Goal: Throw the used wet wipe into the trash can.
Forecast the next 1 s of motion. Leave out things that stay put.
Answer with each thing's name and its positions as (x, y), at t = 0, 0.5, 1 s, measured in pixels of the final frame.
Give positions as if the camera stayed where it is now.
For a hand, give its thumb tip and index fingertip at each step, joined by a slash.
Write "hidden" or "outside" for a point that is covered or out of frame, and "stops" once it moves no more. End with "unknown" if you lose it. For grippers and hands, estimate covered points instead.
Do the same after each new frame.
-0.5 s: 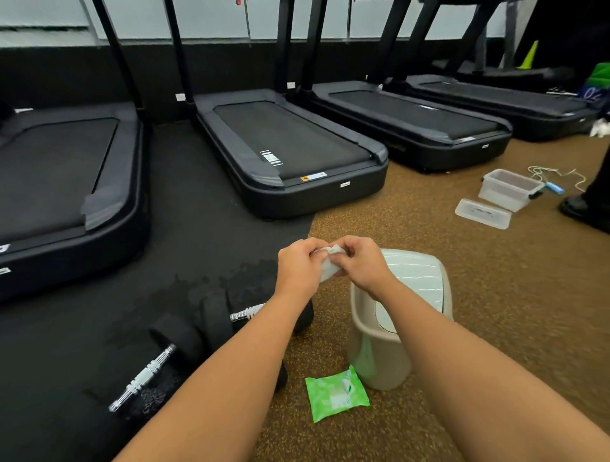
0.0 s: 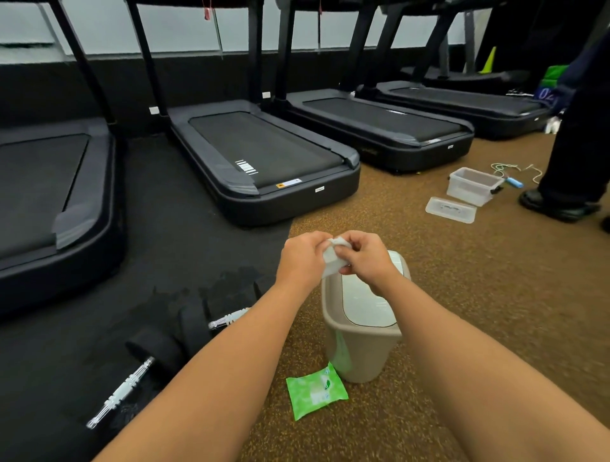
white wet wipe: (335, 256) (349, 276) (356, 291)
left hand: (324, 239)/(330, 234) (325, 255)/(331, 249) (314, 260)/(320, 255)
right hand: (337, 248)/(331, 246) (362, 266)/(356, 266) (375, 284)/(359, 282)

